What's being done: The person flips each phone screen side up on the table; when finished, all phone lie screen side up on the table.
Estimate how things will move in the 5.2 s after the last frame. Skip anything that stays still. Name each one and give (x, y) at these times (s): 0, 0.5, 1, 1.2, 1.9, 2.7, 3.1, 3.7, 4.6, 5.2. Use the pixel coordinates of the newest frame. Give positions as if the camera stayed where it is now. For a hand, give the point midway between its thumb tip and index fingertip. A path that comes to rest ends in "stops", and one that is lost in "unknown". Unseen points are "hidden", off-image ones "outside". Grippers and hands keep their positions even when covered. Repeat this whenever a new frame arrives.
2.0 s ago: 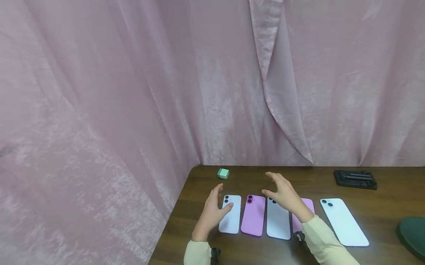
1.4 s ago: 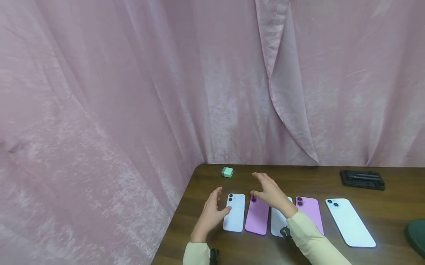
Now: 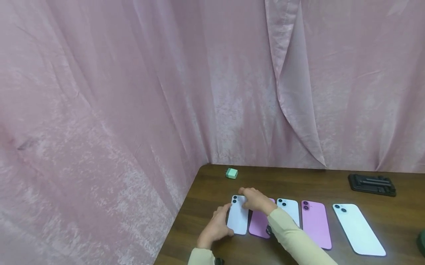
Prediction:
left hand: (231, 217) (232, 220) (231, 221) (231, 221) (237, 220) (239, 211) (236, 211) (233, 210) (230, 210) (229, 217)
right hand: (238, 200) (238, 198) (242, 196) (242, 195) (245, 195) (245, 191) (240, 190) (236, 191) (239, 196) (242, 198)

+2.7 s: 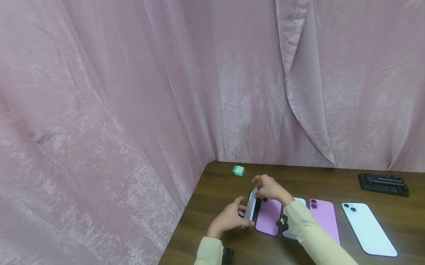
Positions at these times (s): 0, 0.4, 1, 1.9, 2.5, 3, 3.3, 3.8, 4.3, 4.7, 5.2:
left hand: (246, 208) (243, 208) (240, 207) (237, 207) (235, 214) (236, 216) (236, 216) (239, 207) (252, 206) (263, 212) (265, 218)
right hand: (251, 189) (247, 187) (243, 188) (245, 193) (249, 195) (249, 195) (251, 194) (254, 189) (263, 189) (269, 192) (269, 192)

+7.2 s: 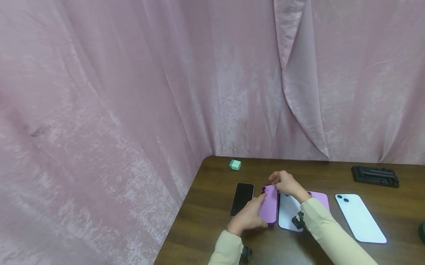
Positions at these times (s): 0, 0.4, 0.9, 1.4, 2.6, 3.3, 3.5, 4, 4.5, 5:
left hand: (265, 208) (269, 205) (270, 204) (265, 203) (259, 210) (260, 213) (260, 214) (261, 216) (260, 217) (265, 204)
right hand: (271, 183) (271, 182) (271, 182) (265, 182) (262, 190) (266, 189) (268, 189) (271, 190) (272, 189) (275, 181)

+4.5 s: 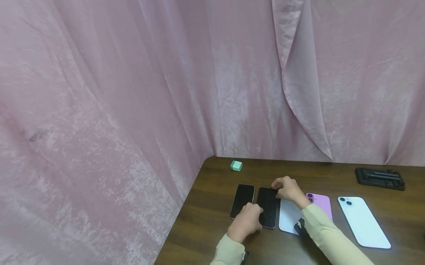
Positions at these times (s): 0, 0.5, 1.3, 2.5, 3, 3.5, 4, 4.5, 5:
left hand: (261, 219) (266, 206) (287, 211) (291, 220) (290, 220) (291, 220) (292, 217) (297, 210) (293, 207)
right hand: (273, 191) (276, 183) (292, 189) (290, 192) (292, 192) (294, 192) (297, 190) (296, 186) (294, 182)

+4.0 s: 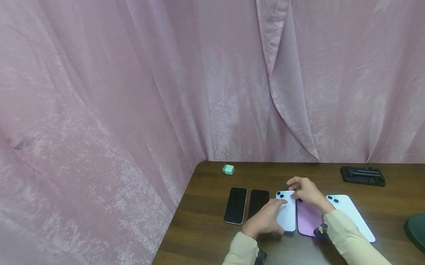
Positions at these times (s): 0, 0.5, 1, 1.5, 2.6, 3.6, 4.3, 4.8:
left hand: (284, 217) (288, 210) (284, 207) (281, 206) (274, 210) (270, 204) (272, 206) (276, 201)
right hand: (287, 190) (286, 186) (285, 183) (278, 186) (275, 194) (280, 200) (279, 201) (284, 189)

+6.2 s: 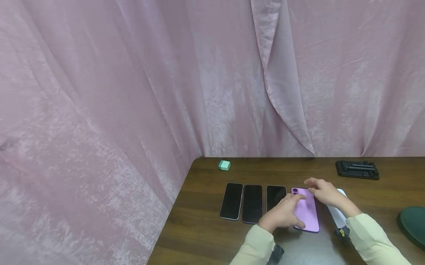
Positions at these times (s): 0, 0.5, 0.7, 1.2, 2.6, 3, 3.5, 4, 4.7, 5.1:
left hand: (303, 211) (304, 217) (303, 217) (304, 217) (305, 204) (302, 202) (301, 200) (300, 202) (295, 201) (292, 197)
right hand: (304, 185) (304, 187) (302, 187) (302, 187) (305, 184) (300, 186) (298, 191) (298, 191) (301, 198) (303, 198)

